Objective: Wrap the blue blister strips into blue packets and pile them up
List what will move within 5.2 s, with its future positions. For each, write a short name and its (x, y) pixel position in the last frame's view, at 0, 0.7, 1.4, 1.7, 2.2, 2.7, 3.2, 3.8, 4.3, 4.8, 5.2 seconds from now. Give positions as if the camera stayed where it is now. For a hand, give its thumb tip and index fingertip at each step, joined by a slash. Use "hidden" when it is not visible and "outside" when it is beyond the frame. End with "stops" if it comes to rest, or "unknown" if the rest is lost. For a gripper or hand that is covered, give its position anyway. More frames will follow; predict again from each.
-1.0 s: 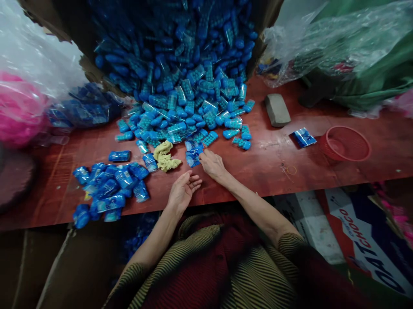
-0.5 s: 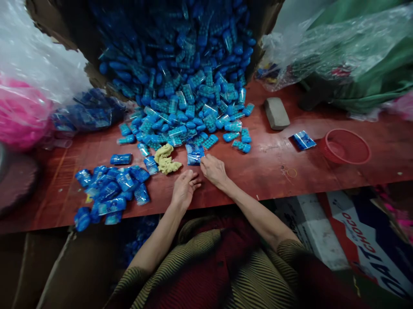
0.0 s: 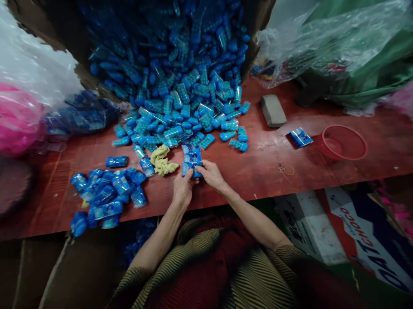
blue printed wrapper sleeve: (192, 169) (195, 166) (196, 173) (196, 175) (197, 175) (197, 176) (196, 176) (195, 177) (196, 177) stops
blue blister strip: (238, 145) (238, 145) (238, 145) (237, 144) (228, 150) (215, 174) (212, 176) (211, 179) (210, 177) (210, 177) (204, 177)
left hand: (196, 168)/(193, 168) (198, 167)/(198, 170) (193, 173)/(195, 174) (189, 175)/(191, 176) (190, 175)/(193, 178) (191, 174)/(195, 179) (190, 174)/(193, 181) (190, 173)/(191, 176) (188, 172)/(191, 174) (189, 171)/(191, 173) (195, 174)/(195, 175)
right hand: (196, 166)/(197, 170) (199, 163)/(203, 173) (199, 169)/(202, 177) (234, 153)/(234, 145) (229, 155)/(227, 153) (215, 177)/(210, 173) (212, 178)/(207, 174) (211, 181)/(207, 177) (211, 182)/(206, 177) (211, 181)/(206, 176) (207, 185)/(200, 178)

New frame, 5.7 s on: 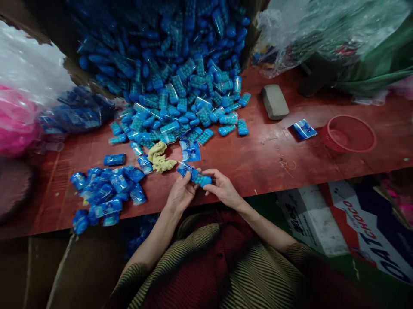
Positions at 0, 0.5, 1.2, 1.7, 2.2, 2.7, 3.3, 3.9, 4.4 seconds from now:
blue printed wrapper sleeve: (187, 172) (187, 174) (192, 177) (198, 180) (198, 179) (193, 177) (187, 179) stops
blue blister strip: (200, 179) (198, 177) (199, 181) (201, 182) (201, 181) (195, 179) (190, 179) stops
left hand: (193, 171)/(192, 170) (196, 172)/(195, 172) (198, 182)/(203, 174) (205, 187)/(211, 183) (209, 187)/(216, 182) (200, 180)/(207, 179) (195, 179)/(202, 180) (191, 180)/(201, 181) (195, 179)/(199, 183)
right hand: (203, 186)/(202, 173) (201, 182)/(201, 174) (205, 193)/(201, 167) (206, 198)/(196, 173) (206, 191)/(198, 174) (199, 190)/(194, 173) (195, 186)/(191, 174) stops

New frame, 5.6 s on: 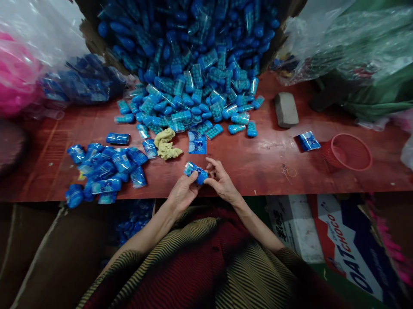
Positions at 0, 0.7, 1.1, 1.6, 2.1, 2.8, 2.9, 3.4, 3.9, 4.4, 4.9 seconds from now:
left hand: (200, 170)/(201, 170) (203, 170)/(205, 173) (202, 169)/(200, 167) (200, 168)/(199, 163) (197, 162)/(202, 175) (201, 174)/(197, 168) (202, 175)/(198, 170) (202, 179)/(206, 174) stops
right hand: (203, 179)/(204, 158) (207, 176)/(205, 165) (204, 179)/(202, 165) (209, 172)/(205, 168) (203, 181)/(201, 174) (211, 174)/(206, 167) (211, 173)/(205, 170) (211, 173)/(209, 178) (210, 172)/(207, 173) stops

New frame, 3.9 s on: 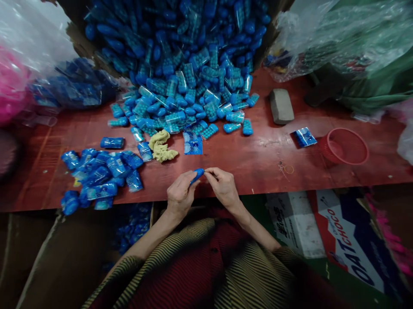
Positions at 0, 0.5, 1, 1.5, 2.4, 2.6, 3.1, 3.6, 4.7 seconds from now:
blue printed wrapper sleeve: (196, 176) (197, 173) (196, 173) (197, 173) (191, 177) (190, 175) (192, 177) (188, 177) (188, 177)
blue blister strip: (197, 175) (198, 172) (198, 172) (197, 172) (192, 176) (191, 176) (193, 177) (189, 177) (189, 177)
left hand: (198, 181)/(199, 175) (199, 181)/(200, 175) (197, 182)/(200, 176) (197, 183)/(201, 174) (194, 179)/(192, 173) (193, 175)/(189, 171) (182, 171)/(185, 167) (174, 169)/(173, 175) (182, 174)/(179, 171)
right hand: (205, 173)/(202, 175) (206, 174)/(203, 178) (205, 173)/(202, 176) (206, 172)/(202, 176) (205, 173)/(204, 170) (201, 182)/(196, 173) (200, 181)/(197, 173) (196, 183)/(194, 174) (199, 181)/(199, 173)

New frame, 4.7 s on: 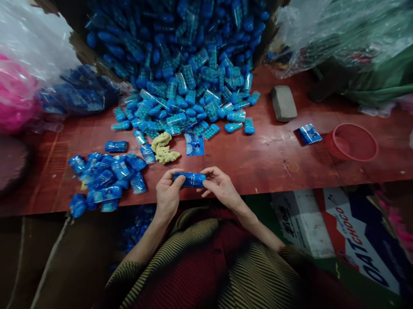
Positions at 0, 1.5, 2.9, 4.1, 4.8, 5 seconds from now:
left hand: (184, 175)/(182, 172) (184, 171)/(182, 163) (195, 175)/(194, 170) (198, 177)/(191, 175) (199, 173)/(195, 163) (196, 178)/(194, 169)
right hand: (201, 182)/(201, 174) (203, 177)/(199, 168) (201, 189)/(198, 167) (201, 190)/(195, 167) (206, 181)/(200, 168) (207, 178)/(199, 171)

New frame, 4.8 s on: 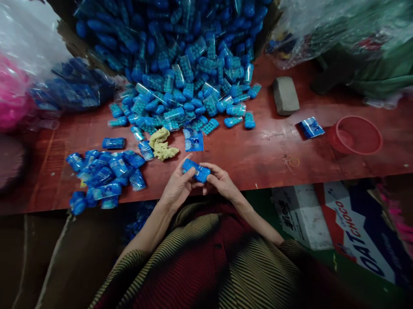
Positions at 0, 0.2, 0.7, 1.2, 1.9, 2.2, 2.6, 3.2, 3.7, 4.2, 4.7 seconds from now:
blue printed wrapper sleeve: (196, 171) (195, 171) (192, 172) (193, 172) (194, 176) (194, 179) (194, 180) (190, 174) (193, 177) stops
blue blister strip: (196, 171) (195, 171) (192, 172) (194, 172) (194, 176) (194, 179) (194, 180) (190, 174) (193, 177) stops
left hand: (197, 170)/(193, 158) (195, 175)/(192, 165) (191, 171)/(190, 168) unknown
right hand: (205, 177)/(199, 164) (205, 174)/(198, 167) (199, 179)/(196, 173) (200, 179)/(198, 172) (201, 186)/(199, 170) (201, 189)/(195, 168) (202, 191)/(195, 165) (195, 187)/(193, 167) (199, 192)/(192, 166) (200, 190)/(191, 169) (201, 189)/(191, 167)

